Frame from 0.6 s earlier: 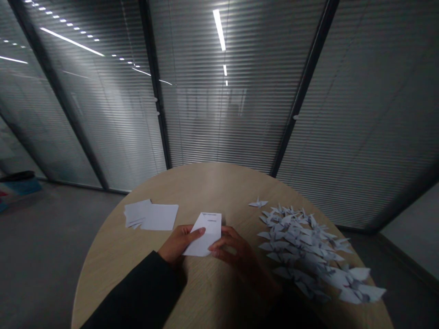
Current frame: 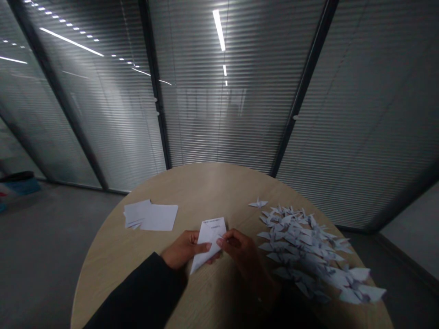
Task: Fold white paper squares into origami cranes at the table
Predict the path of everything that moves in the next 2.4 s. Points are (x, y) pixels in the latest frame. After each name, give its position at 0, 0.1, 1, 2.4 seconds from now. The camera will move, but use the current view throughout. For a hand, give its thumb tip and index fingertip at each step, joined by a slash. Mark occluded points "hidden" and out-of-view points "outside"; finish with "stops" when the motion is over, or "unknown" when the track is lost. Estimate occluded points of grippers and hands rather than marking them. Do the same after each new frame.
white folded paper sheet: (209, 241) (210, 242) (211, 244) (214, 250)
left hand: (215, 248)/(218, 248) (215, 249)/(219, 249) (218, 245)/(221, 250) (222, 260)/(222, 262)
right hand: (218, 240)/(222, 245) (218, 240)/(222, 245) (218, 241)/(226, 234) (217, 242)/(217, 243)

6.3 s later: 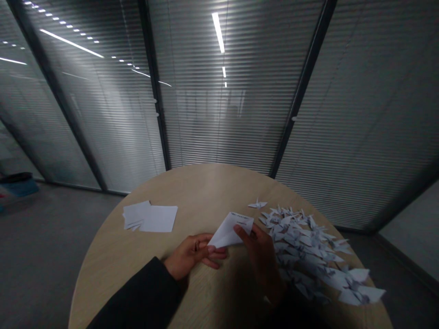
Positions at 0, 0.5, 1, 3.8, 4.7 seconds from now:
white folded paper sheet: (231, 230) (233, 228) (235, 226) (216, 252) (211, 235)
left hand: (219, 248)/(225, 243) (207, 228)/(211, 221) (217, 239)/(211, 232) (226, 265)/(222, 274) (221, 247)/(221, 254)

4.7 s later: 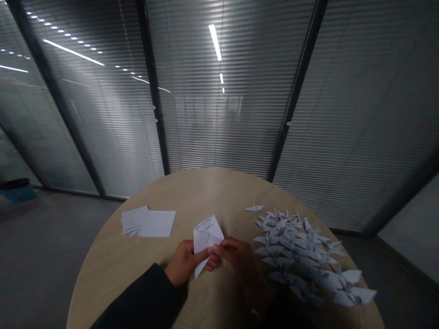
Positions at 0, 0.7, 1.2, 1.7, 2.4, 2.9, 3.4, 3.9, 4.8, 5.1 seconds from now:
white folded paper sheet: (207, 239) (207, 240) (210, 234) (210, 233) (216, 228) (219, 226) (221, 227) (221, 228) (210, 242) (210, 238)
left hand: (216, 250)/(217, 258) (218, 251)/(216, 256) (217, 252)/(215, 261) (217, 250)/(214, 263) (218, 253)/(213, 263) (217, 252)/(214, 263) (217, 253)/(215, 266) (217, 253)/(215, 266) (216, 251)/(199, 217) (209, 244)/(195, 216)
right hand: (213, 245)/(212, 253) (218, 239)/(221, 249) (217, 242)/(219, 251) (213, 244)/(212, 253) (219, 241)/(222, 251) (220, 238)/(224, 249) unknown

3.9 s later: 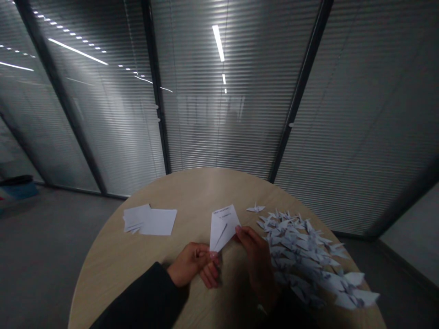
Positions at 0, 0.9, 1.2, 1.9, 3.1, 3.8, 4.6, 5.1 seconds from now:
white folded paper sheet: (224, 227) (213, 241) (212, 237) (212, 244) (210, 240) (213, 252) (200, 250) (198, 250)
left hand: (220, 252)/(217, 265) (219, 250)/(201, 216) (211, 242)/(198, 215) (211, 241)/(209, 229) (208, 234)/(205, 231) (210, 236)/(212, 238) (201, 225)/(198, 239) (199, 225)/(198, 237)
right hand: (236, 228)/(236, 240) (227, 235)/(228, 247) (225, 236)/(224, 248) (222, 239)/(216, 228) (221, 244)/(224, 229) (224, 236)/(220, 226) (218, 253)/(208, 241) (215, 256)/(203, 244)

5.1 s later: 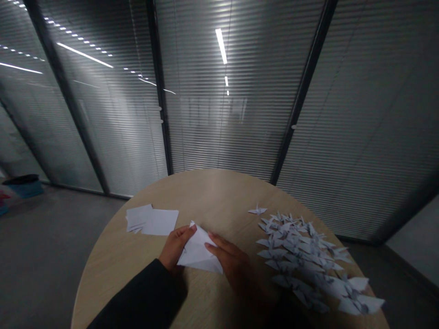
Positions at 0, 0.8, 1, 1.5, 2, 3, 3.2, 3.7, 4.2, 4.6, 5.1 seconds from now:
white folded paper sheet: (200, 250) (204, 258) (206, 261) (207, 265) (207, 265) (208, 267) (207, 269) (206, 269) (205, 271) (206, 271) (208, 269)
left hand: (201, 226)/(199, 238) (210, 236)/(204, 240) (213, 239)/(207, 243) (214, 239)/(208, 243) (210, 234)/(207, 239) (204, 228)/(205, 241) (198, 222)/(200, 235) (212, 237)/(204, 250) (206, 231)/(200, 251) (207, 230)/(204, 250) (217, 247)/(207, 253)
right hand: (216, 257)/(204, 245) (217, 247)/(212, 240) (212, 248)/(212, 255) (212, 252)/(215, 261) (211, 252)/(214, 261) (212, 255)/(213, 261) (212, 258)/(213, 263) (210, 257)/(212, 263) (209, 260)/(212, 265) (211, 260)/(212, 267) (211, 256)/(211, 264)

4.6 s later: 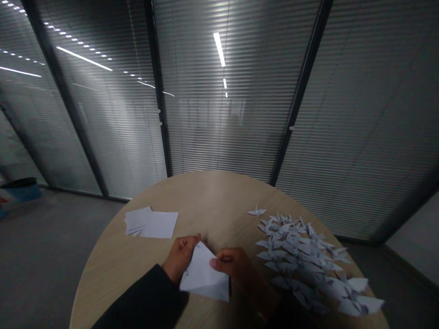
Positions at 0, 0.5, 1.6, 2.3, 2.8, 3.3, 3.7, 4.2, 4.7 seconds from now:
white folded paper sheet: (205, 274) (208, 272) (204, 262) (206, 256) (217, 256) (218, 276) (206, 244) (205, 243) (214, 244)
left hand: (206, 232)/(203, 252) (217, 249)/(206, 255) (207, 235)/(199, 249) (202, 230)/(202, 235) (198, 224)/(204, 235) (218, 256)/(212, 275) (205, 234)/(207, 245) (206, 238)/(206, 244) (215, 249)/(214, 250)
right hand: (210, 263)/(212, 270) (211, 259)/(211, 267) (217, 253)/(219, 267) (221, 247)/(221, 256) (231, 237)/(228, 247) (225, 243)/(220, 249) (223, 249)/(208, 247) (212, 261)/(208, 259) (219, 250)/(222, 252)

